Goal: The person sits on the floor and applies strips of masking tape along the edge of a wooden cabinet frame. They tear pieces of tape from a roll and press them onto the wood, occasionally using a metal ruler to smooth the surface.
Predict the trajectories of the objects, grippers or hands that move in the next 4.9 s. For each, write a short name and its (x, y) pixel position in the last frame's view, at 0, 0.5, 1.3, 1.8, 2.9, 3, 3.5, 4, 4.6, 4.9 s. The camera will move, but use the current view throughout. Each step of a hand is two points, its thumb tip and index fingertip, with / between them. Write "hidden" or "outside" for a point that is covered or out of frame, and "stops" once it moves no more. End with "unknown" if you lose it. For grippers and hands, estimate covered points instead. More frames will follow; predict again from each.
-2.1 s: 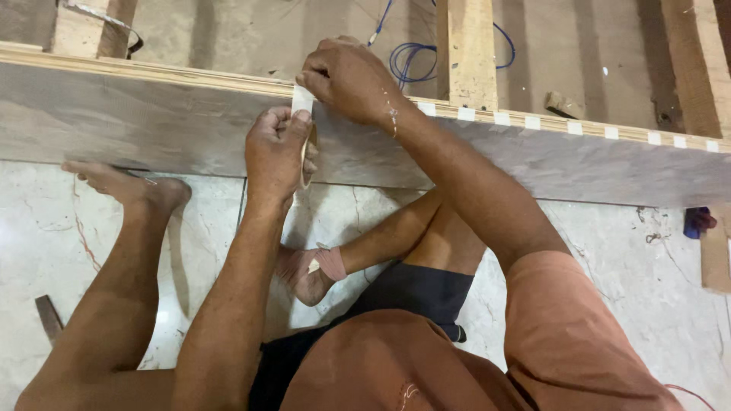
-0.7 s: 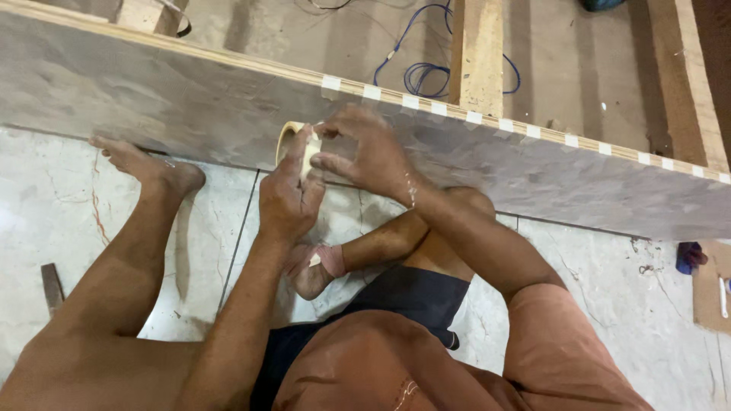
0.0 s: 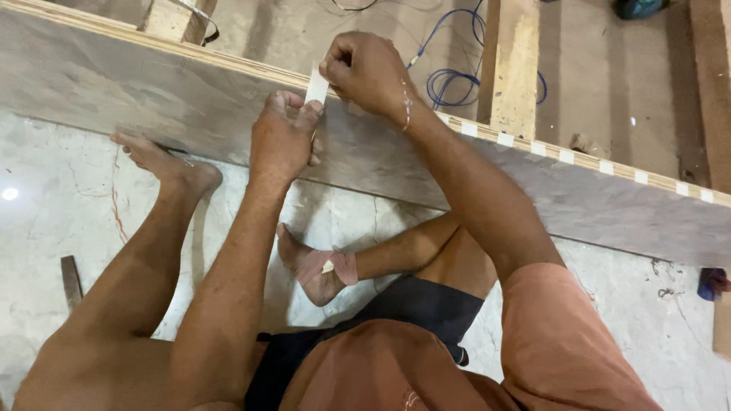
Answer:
roll of masking tape: (308, 135) (309, 140) (317, 151) (310, 161) (277, 133) (279, 134) (278, 141) (280, 136) (273, 146) (231, 103)
left hand: (316, 106)/(301, 108) (313, 108)/(307, 111) (309, 106)/(318, 113) (287, 136)/(291, 128) (276, 86)/(272, 98) (277, 85)/(271, 96) (274, 94)/(283, 105) (273, 87)/(281, 92) (272, 130)/(272, 119) (260, 114)/(225, 61)
right hand: (324, 69)/(337, 73) (320, 85)/(329, 85) (318, 102)/(332, 85) (320, 106)/(322, 67) (276, 53)/(290, 53) (275, 54)/(288, 48) (288, 98)/(294, 76) (277, 87)/(288, 67) (277, 96)/(272, 42) (252, 86)/(266, 76)

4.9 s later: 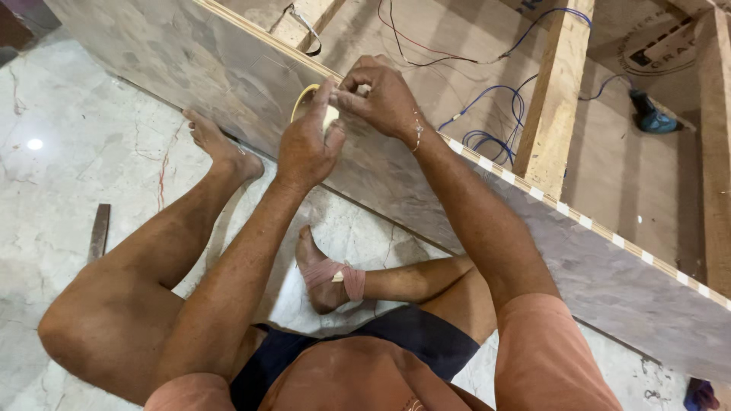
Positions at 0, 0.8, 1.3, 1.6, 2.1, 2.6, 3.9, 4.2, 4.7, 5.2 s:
roll of masking tape: (314, 112) (308, 121) (308, 130) (307, 137) (319, 133) (304, 124) (279, 105) (279, 114) (287, 110) (266, 107)
left hand: (334, 127)/(321, 79) (323, 77)/(316, 92) (315, 85)/(317, 94) (315, 93)/(315, 104) (315, 90)/(324, 97) (306, 118)/(307, 106) (287, 59)/(284, 68) (287, 70)/(288, 82) (283, 68)/(290, 76) (274, 105)/(270, 86)
right hand: (335, 103)/(348, 98) (328, 63)/(338, 60) (323, 79)/(334, 78) (321, 93)/(329, 82) (319, 80)/(333, 71) (315, 95)/(324, 40) (299, 47)/(298, 40) (298, 70)/(294, 44) (286, 55)/(298, 49) (278, 73)/(285, 27)

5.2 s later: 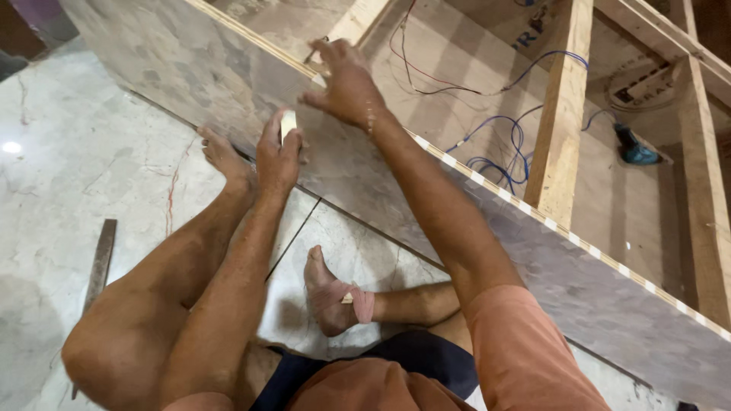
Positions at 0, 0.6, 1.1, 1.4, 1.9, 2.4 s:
roll of masking tape: (289, 131) (276, 112) (275, 113) (275, 115) (276, 119) (296, 140)
left hand: (298, 130)/(293, 111) (293, 96)/(274, 88) (287, 75)/(278, 88) (285, 71)/(286, 81) (290, 76)/(289, 87) (282, 98)/(288, 105)
right hand: (304, 100)/(313, 58) (302, 66)/(309, 72) (296, 54)/(307, 36) (292, 58)/(306, 69) (290, 75)/(305, 69) (288, 74)/(304, 60)

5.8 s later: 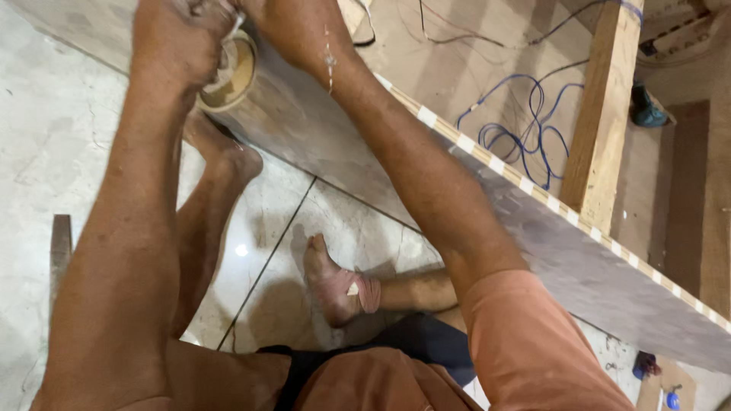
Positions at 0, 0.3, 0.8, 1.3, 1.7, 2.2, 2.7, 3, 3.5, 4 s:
roll of masking tape: (226, 73) (234, 66) (298, 215) (269, 222) (276, 196) (468, 88) (450, 111) (455, 111) (419, 176) (255, 180)
left hand: (224, 13)/(215, 4) outside/(234, 1) (282, 175)/(292, 174) (277, 208)/(278, 209) (295, 199)/(276, 172) (457, 127)/(504, 92) (442, 131)/(462, 84) (446, 135)/(463, 89) (406, 221)/(438, 187) (270, 183)/(257, 156)
right hand: outside/(261, 3) outside outside (427, 250)/(446, 227) (484, 342)/(493, 341) (436, 363)/(454, 366) (436, 370)/(457, 372) (440, 371)/(456, 377) (431, 344)/(450, 357) (468, 225)/(479, 208)

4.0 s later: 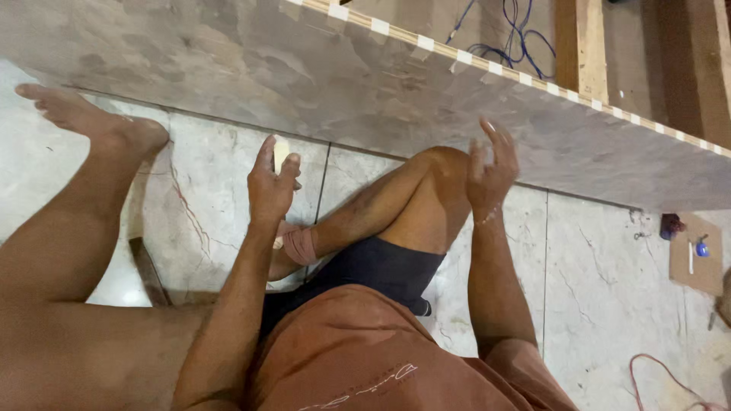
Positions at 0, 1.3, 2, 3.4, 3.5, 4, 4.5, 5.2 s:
roll of masking tape: (280, 156) (309, 199) (293, 188) (314, 195) (314, 196) (321, 199) (326, 190) (332, 187)
left hand: (295, 154)/(273, 136) (320, 209)/(304, 177) (311, 186)/(308, 182) (318, 173)/(320, 176) (320, 169)/(320, 175) (324, 170)/(324, 178) (330, 163)/(329, 169) (332, 158)/(337, 161)
right hand: (476, 138)/(482, 118) (322, 190)/(324, 189) (333, 177)/(341, 168) (330, 158)/(327, 158) (331, 156)/(328, 158) (332, 156)/(336, 159) (336, 151)/(336, 157) (341, 151)/(338, 157)

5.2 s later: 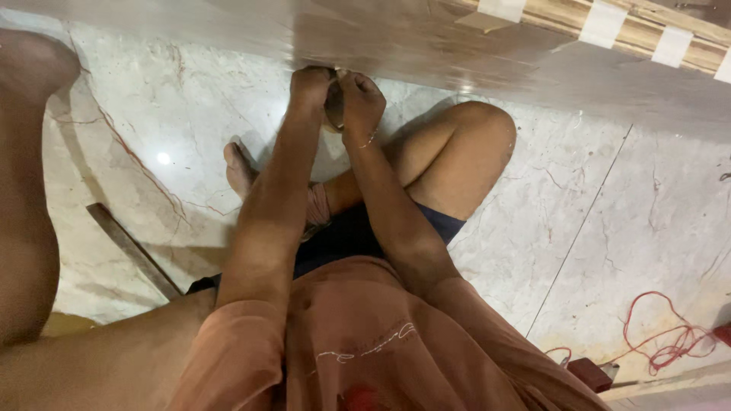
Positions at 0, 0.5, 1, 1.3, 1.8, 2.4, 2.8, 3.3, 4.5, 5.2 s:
roll of masking tape: (333, 105) (336, 96) (326, 111) (325, 114) (328, 115) (298, 173) (298, 172) (294, 163) (283, 126) (268, 129)
left hand: (333, 59)/(341, 63) (324, 53)/(328, 56) (334, 72)/(334, 77) (330, 77)/(331, 79) (335, 73)/(334, 75) (284, 141)/(286, 143) (285, 142)/(284, 145) (281, 135)/(282, 138) (283, 130)/(283, 105) (292, 148)/(260, 107)
right hand: (342, 59)/(340, 67) (342, 54)/(340, 58) (342, 50)/(340, 52) (342, 52)/(341, 54) (346, 49)/(344, 53) (342, 54)/(360, 36) (349, 63)/(372, 28) (347, 60)/(339, 48) (309, 94)/(304, 80) (285, 147)/(284, 105)

